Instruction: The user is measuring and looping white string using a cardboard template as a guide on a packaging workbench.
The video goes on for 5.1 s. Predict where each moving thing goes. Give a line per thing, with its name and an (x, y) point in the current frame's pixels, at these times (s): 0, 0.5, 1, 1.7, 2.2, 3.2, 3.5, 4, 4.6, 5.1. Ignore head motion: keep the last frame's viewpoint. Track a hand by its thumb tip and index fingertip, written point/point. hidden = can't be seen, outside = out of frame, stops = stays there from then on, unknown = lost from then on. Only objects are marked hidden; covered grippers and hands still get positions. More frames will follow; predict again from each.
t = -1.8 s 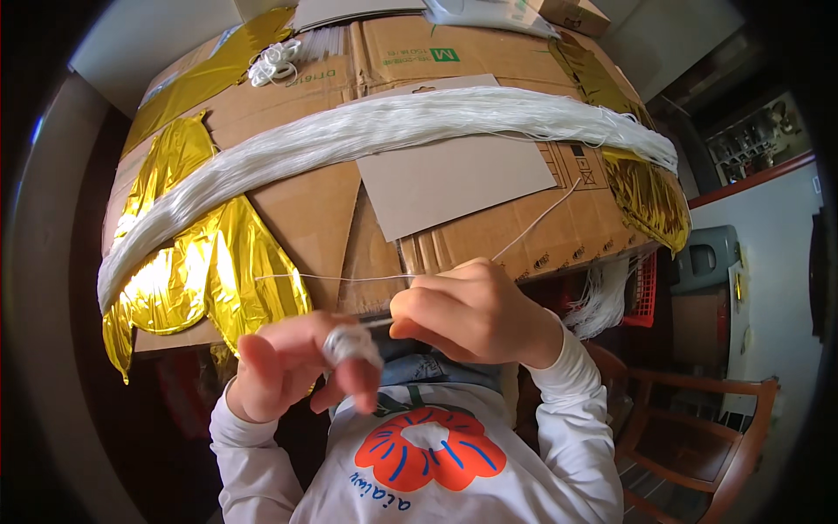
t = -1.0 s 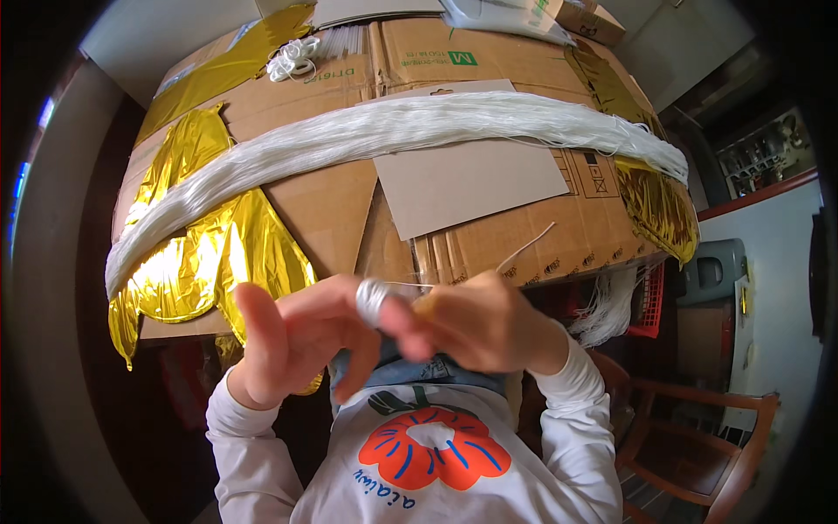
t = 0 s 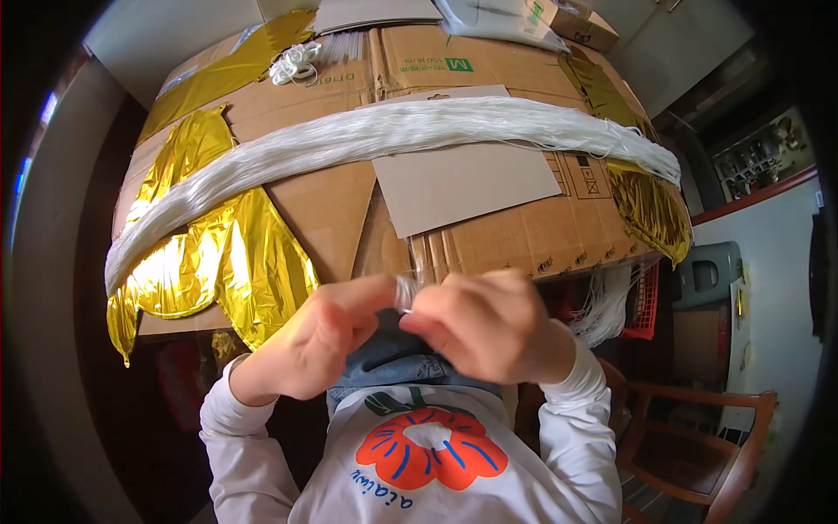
white string: (406, 292) (372, 243) (407, 327) (409, 326) (395, 310) (436, 351) (428, 326) (423, 307) (456, 339) (434, 360)
left hand: (321, 309)/(414, 298) (240, 285)/(405, 218) (335, 310)/(417, 347) (349, 300)/(413, 337) (390, 272)/(401, 308) (417, 343)/(428, 361) (396, 336)/(431, 335) (378, 312)/(427, 305) (390, 311)/(443, 345) (368, 291)/(432, 359)
right hand: (409, 324)/(423, 308) (405, 348)/(407, 334) (425, 327)/(430, 316) (417, 341)/(423, 316) (393, 321)/(399, 304) (403, 368)/(428, 350) (419, 343)/(430, 319) (422, 317)/(416, 298) (437, 361)/(444, 332) (408, 385)/(439, 354)

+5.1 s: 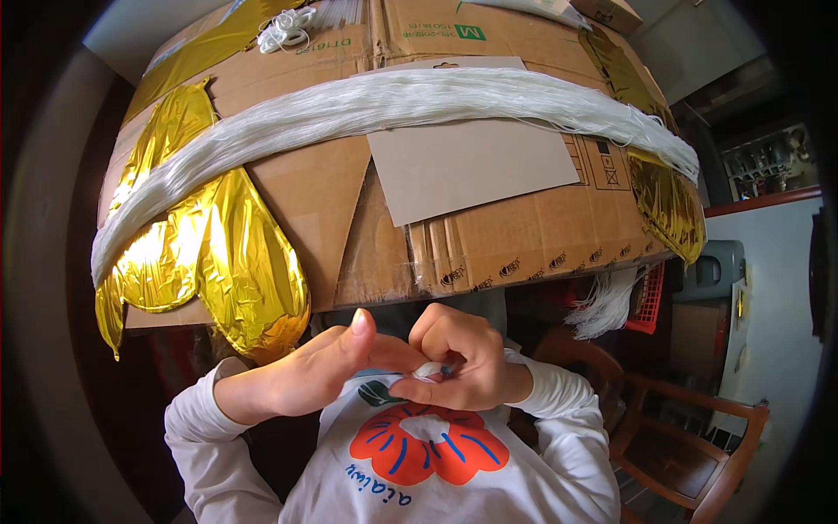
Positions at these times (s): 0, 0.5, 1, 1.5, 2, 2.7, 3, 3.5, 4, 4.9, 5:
white string: (428, 372) (402, 401) (403, 371) (364, 416) (406, 395) (399, 398) (390, 417) (378, 382) (307, 29) hidden hidden
left hand: (354, 300)/(426, 366) (389, 409)/(413, 404) (388, 367)/(406, 383) (353, 434)/(357, 411) (366, 421)/(399, 396) (350, 433)/(392, 394) (359, 429)/(389, 412) (375, 405)/(377, 379) (308, 27)/(304, 33) (310, 94)/(316, 84) (339, 110)/(343, 98)
right hand: (399, 396)/(433, 365) (415, 405)/(413, 391) (405, 383)/(410, 371) (366, 414)/(362, 403) (378, 403)/(393, 378) (395, 407)/(390, 392) (397, 436)/(409, 408) (383, 414)/(401, 381) (324, 24)/(322, 33) (453, 70)/(450, 52) (443, 95)/(440, 78)

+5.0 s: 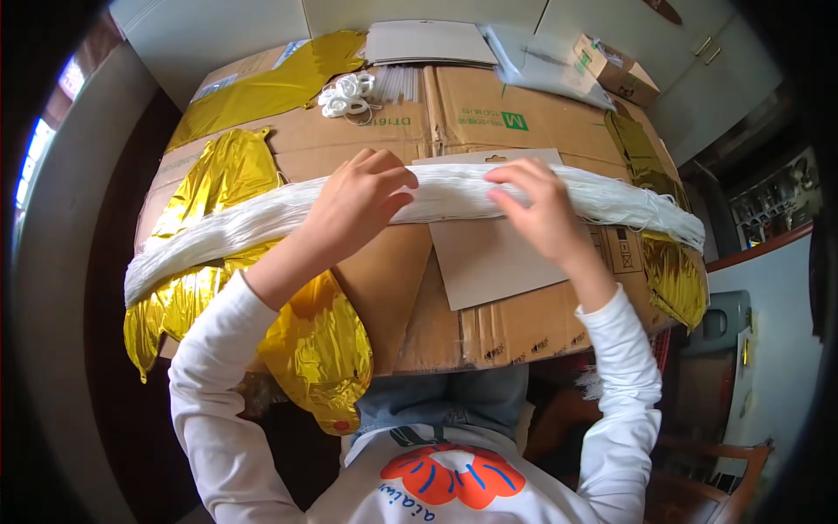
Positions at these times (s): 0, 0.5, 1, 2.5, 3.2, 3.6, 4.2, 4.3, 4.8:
white string: hidden hidden (447, 193) (531, 82) (503, 176) (554, 175) (537, 136) (533, 140) (507, 141)
left hand: (405, 197)/(410, 186) (424, 202)/(422, 196) (435, 194)/(432, 185) (529, 64)/(501, 119) (478, 55)/(545, 144) (498, 75)/(561, 153) (485, 99)/(534, 131) (481, 106)/(530, 133) (416, 103)/(513, 125)
right hand: (496, 194)/(495, 178) (469, 196)/(472, 194) (450, 199)/(454, 189) (565, 82)/(530, 87) (571, 211)/(569, 126) (510, 191)/(544, 142) (504, 173)/(487, 164) (505, 173)/(485, 169) (518, 165)/(492, 168)

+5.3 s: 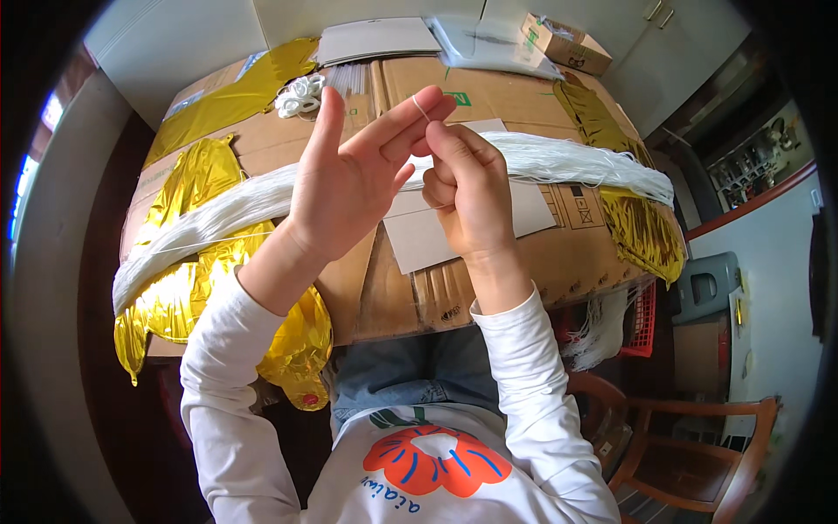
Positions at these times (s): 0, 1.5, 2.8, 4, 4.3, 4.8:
white string: (422, 111) (395, 175) (388, 173) (407, 156) (427, 170) (392, 158)
left hand: (328, 88)/(434, 90) (377, 178)/(410, 135) (383, 174)/(397, 152) (384, 165)/(411, 121) (418, 191)/(435, 165) (397, 176)/(416, 154)
right hand: (440, 126)/(431, 152) (400, 180)/(399, 193) (415, 184)/(393, 203) (402, 192)/(414, 191) (417, 199)/(436, 216) (400, 201)/(406, 206)

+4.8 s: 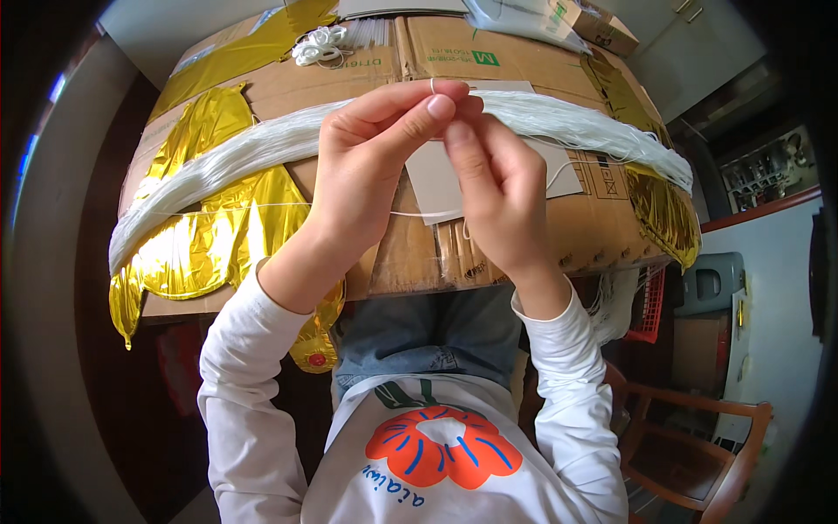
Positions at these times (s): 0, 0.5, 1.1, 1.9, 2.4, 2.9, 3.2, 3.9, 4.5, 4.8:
white string: (433, 89) (436, 85) (444, 94) (408, 249) (427, 233) (455, 291) (452, 289) (421, 321) (450, 276) (443, 283)
left hand: (439, 106)/(459, 87) (426, 105)/(453, 83) (442, 116)/(458, 93) (405, 334)/(405, 336) (403, 232)/(429, 212) (445, 310)/(452, 297) (425, 295)/(427, 287) (415, 233)/(421, 254) (314, 205)/(330, 234) (339, 251)/(349, 284)
right hand: (439, 134)/(443, 143) (437, 122)/(428, 111) (444, 131)/(452, 141) (438, 319)/(445, 315) (431, 266)/(441, 268) (479, 303)/(497, 295) (480, 293)/(496, 283) (460, 376)/(478, 367) (509, 306)/(515, 305) (537, 287)/(542, 289)

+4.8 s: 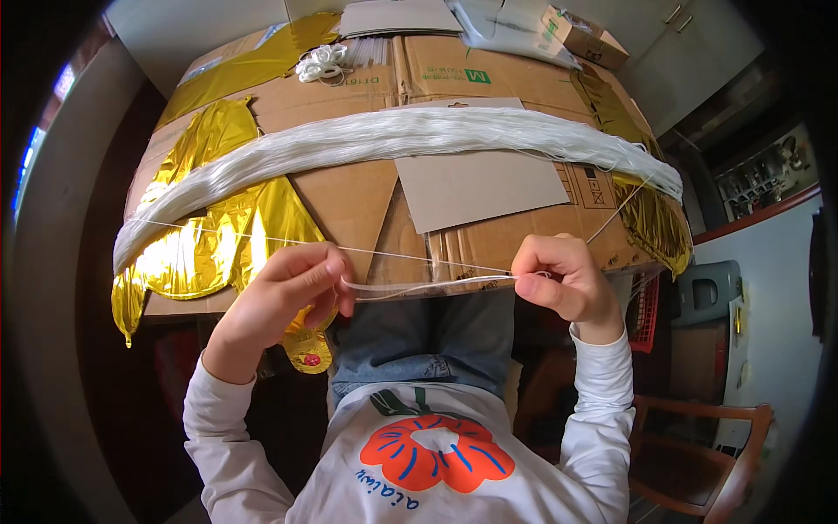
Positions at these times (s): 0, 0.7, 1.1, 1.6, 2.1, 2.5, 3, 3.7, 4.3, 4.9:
white string: (432, 283) (462, 258) (475, 260) (418, 303) (438, 263) (415, 239) (427, 252) (470, 222) (418, 362) (442, 238)
left hand: (337, 252)/(346, 284) (456, 277)/(452, 230) (421, 285)/(414, 314) (271, 353)/(291, 379) (422, 274)/(451, 292) (404, 241)/(441, 251) (341, 178)/(449, 221) (467, 294)/(477, 234) (400, 377)/(403, 398) (422, 218)/(421, 208)
right hand: (520, 286)/(526, 289) (526, 267)/(530, 276) (535, 259)/(537, 268) (495, 297)/(501, 294) (394, 361)/(405, 219) (388, 337)/(396, 266) (409, 325)/(384, 279) (454, 273)/(467, 279) (416, 350)/(433, 341) (452, 195)/(474, 191)

